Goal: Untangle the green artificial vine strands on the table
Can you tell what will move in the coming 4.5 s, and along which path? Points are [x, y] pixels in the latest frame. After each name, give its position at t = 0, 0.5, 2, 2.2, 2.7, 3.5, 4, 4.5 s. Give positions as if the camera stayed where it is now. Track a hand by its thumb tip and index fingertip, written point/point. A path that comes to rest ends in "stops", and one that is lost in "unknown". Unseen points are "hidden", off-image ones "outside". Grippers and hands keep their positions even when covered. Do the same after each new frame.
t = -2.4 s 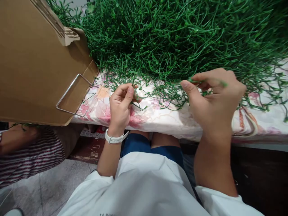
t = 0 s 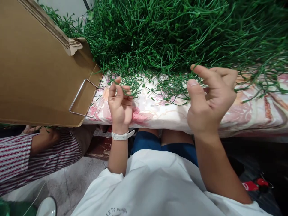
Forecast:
green artificial vine sprig: [124, 90] [118, 102] [115, 98] [114, 98] [139, 104] [140, 105] [144, 106] [144, 102]
left hand: [119, 84]/[118, 82] [110, 93]/[113, 98] [105, 94]/[108, 94] [109, 91]/[112, 94] [132, 92]/[132, 100] [139, 111]/[140, 113] [145, 116]/[145, 119] [142, 113]/[142, 107]
right hand: [188, 84]/[189, 71] [165, 100]/[168, 92] [177, 85]/[186, 75] [179, 87]/[188, 66] [153, 106]/[150, 103] [176, 88]/[180, 97] [160, 106]/[152, 97] [154, 105]/[157, 109]

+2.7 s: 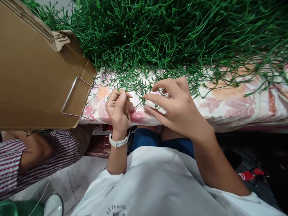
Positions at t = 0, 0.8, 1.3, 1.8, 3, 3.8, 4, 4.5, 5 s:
green artificial vine sprig: [134, 103] [136, 104] [140, 104] [140, 100] [143, 99] [142, 98] [142, 98] [147, 98] [146, 98]
left hand: [125, 90]/[126, 99] [135, 109]/[137, 112] [141, 115]/[141, 118] [138, 112]/[138, 106] [142, 108]/[139, 120] [143, 110]/[141, 116] [146, 113]/[142, 110] [148, 116]/[144, 113] [147, 114]/[144, 117]
right hand: [149, 104]/[146, 100] [173, 83]/[177, 93] [157, 103]/[148, 95] [150, 102]/[154, 107] [159, 102]/[155, 106] [196, 87]/[185, 74] [183, 96]/[167, 87] [161, 107]/[164, 116] [203, 83]/[196, 68]

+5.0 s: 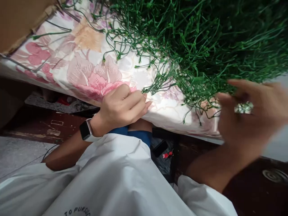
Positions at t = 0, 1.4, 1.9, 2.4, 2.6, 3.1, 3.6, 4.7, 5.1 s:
green artificial vine sprig: [155, 85] [158, 85] [159, 86] [157, 89] [161, 91] [163, 91] [164, 94] [163, 93] [165, 92]
left hand: [149, 104]/[139, 106] [147, 102]/[146, 101] [148, 101]/[140, 110] [146, 99]/[141, 107] [150, 102]/[151, 100] [151, 98]/[152, 93] [149, 99]/[149, 100] [149, 101]/[150, 97] [150, 100]/[149, 96]
right hand: [214, 96]/[222, 80] [215, 95]/[267, 61] [167, 101]/[167, 109] [283, 86]/outside [217, 95]/[246, 73] [169, 99]/[173, 101] [248, 94]/[254, 103] [245, 93]/[239, 100] [188, 106]/[188, 97]

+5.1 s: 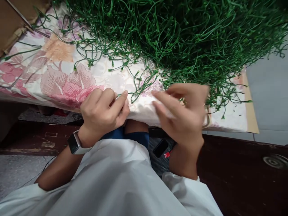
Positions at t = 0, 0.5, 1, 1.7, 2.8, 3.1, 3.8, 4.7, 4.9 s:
green artificial vine sprig: [139, 91] [137, 91] [138, 91] [137, 95] [139, 94] [140, 95] [132, 97] [126, 102] [102, 100]
left hand: [126, 101]/[125, 97] [123, 102]/[127, 98] [122, 103]/[127, 98] [124, 103]/[127, 99] [126, 101]/[126, 102] [127, 103]/[127, 99] [125, 101]/[127, 98] [120, 98]/[122, 99] [103, 66]/[114, 57]
right hand: [159, 101]/[152, 93] [181, 95]/[174, 101] [152, 99]/[146, 95] [145, 98]/[146, 102] [215, 79]/[215, 81] [177, 86]/[184, 61] [243, 75]/[253, 43] [124, 146]/[122, 155] [108, 138]/[106, 140]

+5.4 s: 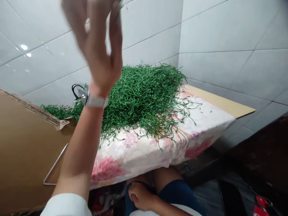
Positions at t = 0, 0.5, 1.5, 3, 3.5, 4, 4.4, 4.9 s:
right hand: [133, 197]/[133, 199] [126, 194]/[129, 194] [149, 146]/[143, 136] [145, 124]/[142, 122] [134, 149]/[133, 152] [135, 148]/[134, 152] stops

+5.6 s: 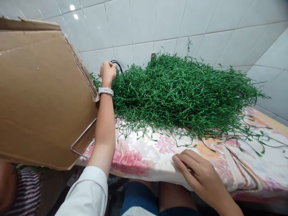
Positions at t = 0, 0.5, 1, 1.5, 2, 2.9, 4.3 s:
tangled green vine cluster: hidden [116, 52] [154, 64] [211, 78] [152, 131] [170, 148] [169, 163]
left hand: [115, 66]/[114, 69] [102, 32]/[102, 33] [147, 18]/[144, 34] [207, 28]/[218, 41] [106, 90]/[107, 96] [168, 154]/[170, 140] [162, 155]/[168, 151]
right hand: [176, 159]/[176, 166] [176, 159]/[175, 165] [179, 159]/[176, 163] [193, 155]/[190, 140] [199, 157]/[194, 165] [181, 165]/[179, 167] [182, 170]/[172, 157]

